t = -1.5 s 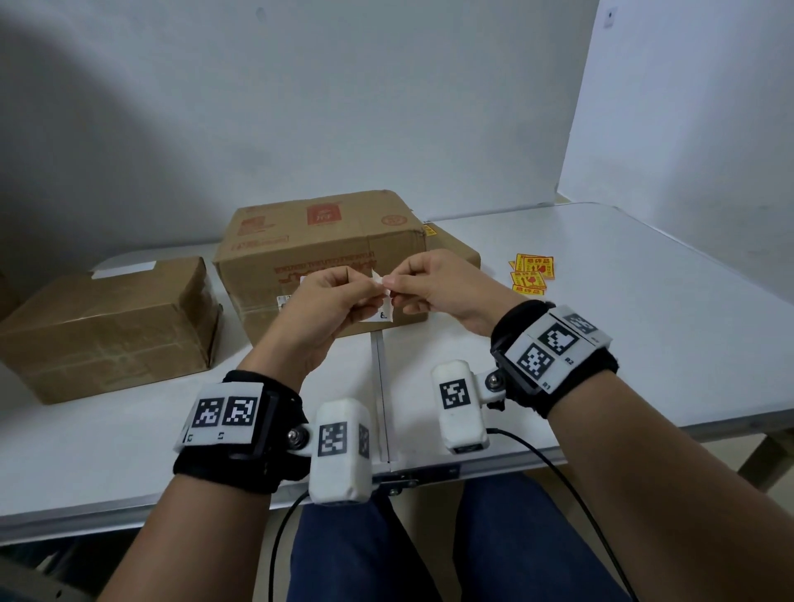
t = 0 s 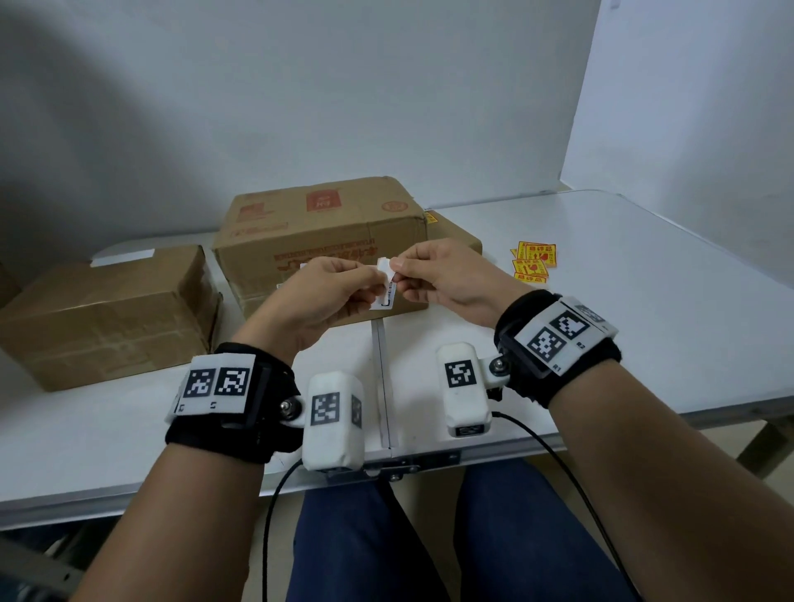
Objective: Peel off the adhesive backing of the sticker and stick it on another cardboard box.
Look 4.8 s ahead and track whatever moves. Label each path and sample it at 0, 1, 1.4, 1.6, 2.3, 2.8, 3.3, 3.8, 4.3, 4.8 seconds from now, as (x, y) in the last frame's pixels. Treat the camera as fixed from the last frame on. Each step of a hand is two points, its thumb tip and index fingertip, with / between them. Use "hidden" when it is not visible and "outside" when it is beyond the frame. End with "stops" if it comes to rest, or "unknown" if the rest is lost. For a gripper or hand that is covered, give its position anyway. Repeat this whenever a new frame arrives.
yellow and red sticker: (386, 282) (383, 275) (388, 264) (388, 268) (387, 269) (385, 271) (386, 267) (386, 272) (391, 265) (391, 272)
right hand: (391, 264)/(393, 272) (384, 267)/(386, 279) (389, 257)/(390, 269) (388, 262)/(390, 276) (373, 265)/(385, 286) (383, 273)/(389, 283) (385, 269)/(385, 282) (381, 277)/(388, 291) (388, 270)/(389, 283) (388, 277)/(388, 287)

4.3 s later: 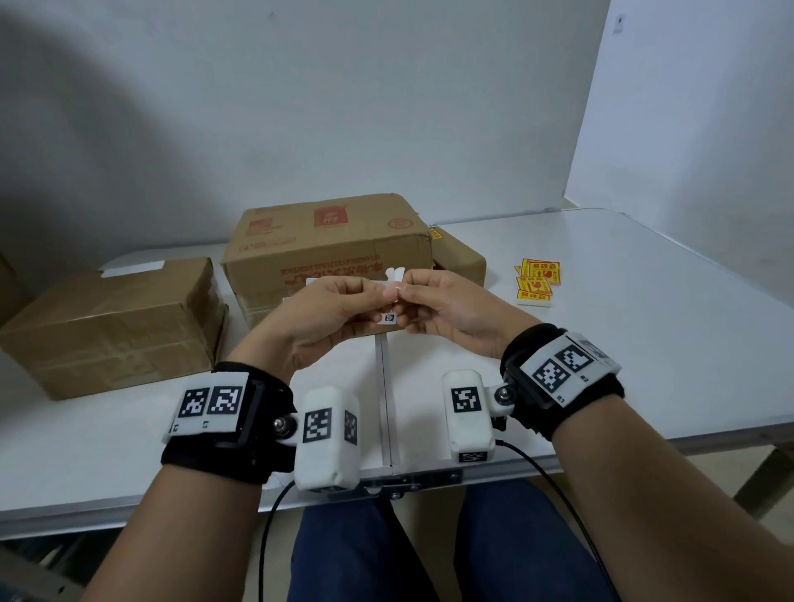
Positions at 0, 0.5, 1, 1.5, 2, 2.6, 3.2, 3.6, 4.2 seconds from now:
yellow and red sticker: (396, 282) (396, 288) (393, 290) (389, 276) (390, 276) (392, 290) (387, 298) (384, 284) (394, 291)
left hand: (394, 293)/(399, 300) (385, 301)/(387, 300) (392, 282)/(397, 292) (385, 271)/(390, 278) (382, 270)/(383, 277) (387, 278)/(384, 287) (378, 277)/(380, 288) (364, 269)/(365, 283) (377, 270)/(375, 269)
right hand: (393, 287)/(394, 300) (393, 293)/(393, 303) (392, 286)/(391, 305) (385, 266)/(376, 285) (392, 269)/(388, 288) (408, 249)/(397, 286) (394, 280)/(394, 293) (396, 273)/(396, 285) (392, 274)/(395, 291)

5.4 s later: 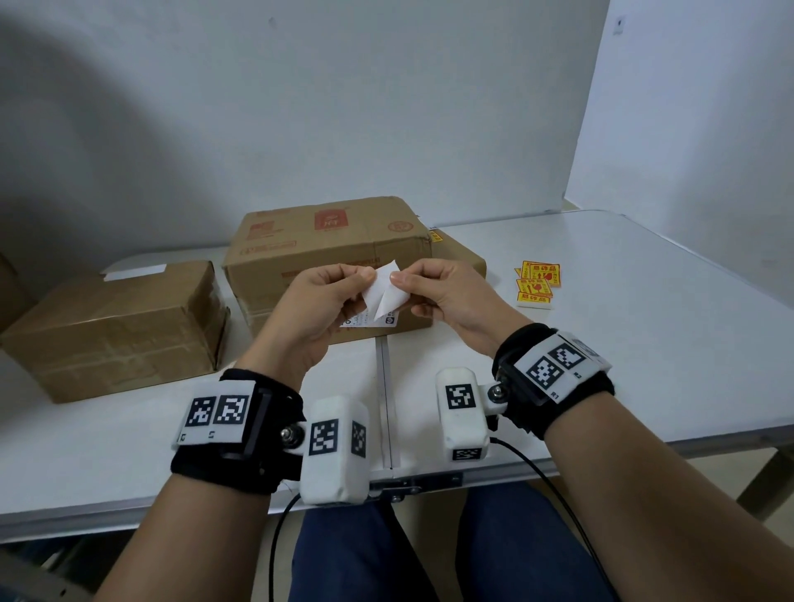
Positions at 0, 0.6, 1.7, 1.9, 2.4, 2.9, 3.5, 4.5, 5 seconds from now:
yellow and red sticker: (391, 292) (395, 303) (394, 283) (392, 282) (392, 274) (394, 264) (381, 252) (382, 225) (373, 218)
white backing paper: (373, 292) (376, 302) (376, 278) (374, 277) (368, 270) (362, 260) (344, 251) (226, 242) hidden
left hand: (371, 274)/(378, 284) (380, 274)/(387, 288) (378, 256)/(373, 278) (371, 256)/(372, 276) (359, 250)/(362, 270) (347, 240)/(351, 261) (323, 232)/(331, 251) (204, 218)/(215, 230) (175, 252)/(203, 235)
right hand: (392, 278)/(396, 287) (388, 288)/(395, 295) (392, 271)/(392, 279) (393, 270)/(393, 280) (397, 266)/(399, 274) (403, 257)/(404, 265) (392, 244)/(395, 253) (389, 218)/(389, 226) (383, 212)/(384, 220)

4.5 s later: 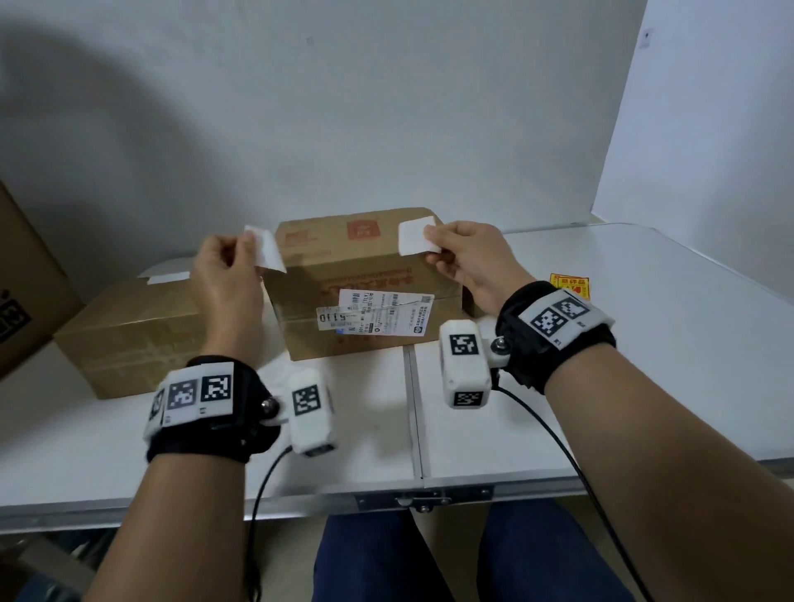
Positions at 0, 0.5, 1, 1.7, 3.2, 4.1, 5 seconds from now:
yellow and red sticker: (417, 236) (408, 229) (404, 226) (395, 234) (365, 215) (363, 237) (355, 242)
white backing paper: (267, 249) hidden hidden hidden (266, 412) stops
left hand: (249, 227)/(258, 239) (218, 258)/(244, 243) (237, 241)/(254, 240) (387, 205)/(397, 225) (351, 209)/(349, 196) (355, 230)/(347, 217) (352, 233)/(342, 219)
right hand: (424, 229)/(424, 237) (418, 223)/(419, 232) (413, 219)/(412, 229) (384, 209)/(394, 211) (381, 208)/(372, 201) (363, 233)/(365, 229) (366, 236)/(362, 232)

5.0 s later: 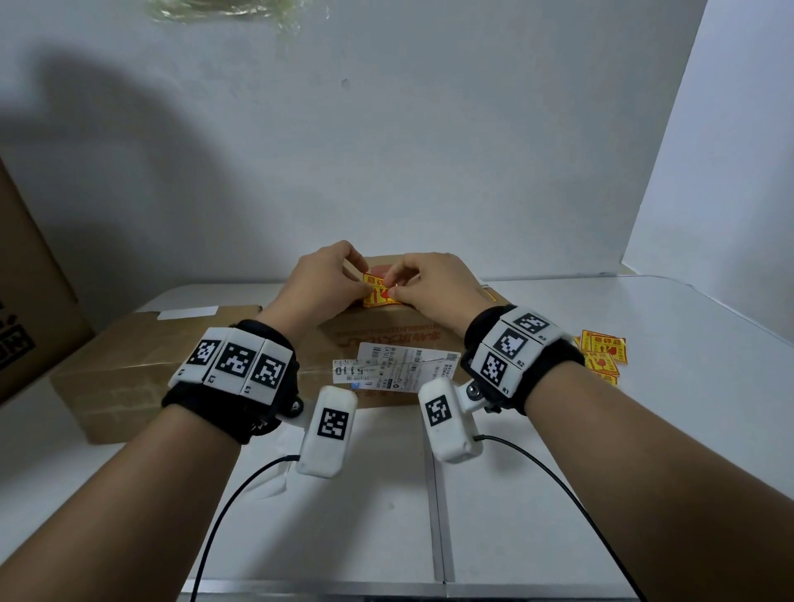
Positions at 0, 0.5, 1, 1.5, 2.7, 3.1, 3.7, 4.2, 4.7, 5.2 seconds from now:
yellow and red sticker: (380, 292) (382, 293) (382, 295) (382, 294) (379, 295) (372, 299) (372, 293) (386, 292) (385, 295) (391, 256)
left hand: (377, 282)/(368, 267) (374, 284)/(367, 270) (357, 285)/(383, 287) (352, 288)/(371, 288) (337, 295)/(361, 296) (335, 295)/(359, 294) (338, 293)/(356, 299) (356, 308)/(378, 295) (355, 316)/(363, 302) (372, 290)/(383, 281)
right hand: (392, 287)/(387, 282) (394, 289)/(400, 282) (400, 286)/(393, 285) (426, 291)/(391, 282) (400, 284)/(379, 282) (379, 300)/(365, 302) (398, 318)/(357, 304) (391, 313)/(380, 320) (417, 313)/(400, 308) (419, 312)/(398, 285)

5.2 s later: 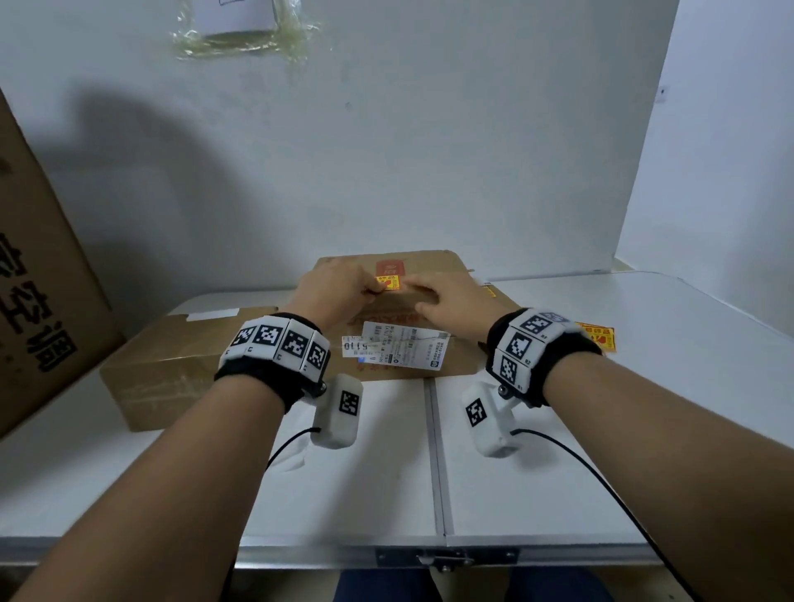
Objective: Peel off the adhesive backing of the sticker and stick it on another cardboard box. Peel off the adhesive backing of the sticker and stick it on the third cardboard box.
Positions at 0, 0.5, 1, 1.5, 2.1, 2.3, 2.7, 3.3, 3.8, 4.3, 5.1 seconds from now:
yellow and red sticker: hidden hidden (587, 352) (587, 352) (591, 354) (593, 354) (602, 352) (609, 344) (472, 297) (357, 297) (347, 313)
taped brown cardboard box with white label: (181, 362) (181, 362) (181, 362) (181, 362) (181, 362) (181, 362) (181, 362) (181, 362) (181, 362) (181, 362) (211, 363)
left hand: (376, 288)/(386, 280) (369, 267)/(384, 265) (469, 261)/(491, 230) (522, 285)/(546, 275) (541, 295)/(565, 288) (547, 296)/(569, 291) (555, 311)/(578, 303) (561, 318)/(577, 307) (456, 304)/(456, 310) (347, 308)/(351, 315) (271, 336)/(279, 336)
right hand: (418, 305)/(399, 282) (475, 282)/(450, 272) (615, 315)/(589, 297) (592, 358)/(584, 325) (601, 366)/(596, 336) (609, 363)/(610, 342) (614, 359)/(613, 348) (628, 341)/(619, 337) (482, 288)/(477, 275) (367, 296)/(372, 278) (359, 311)/(350, 305)

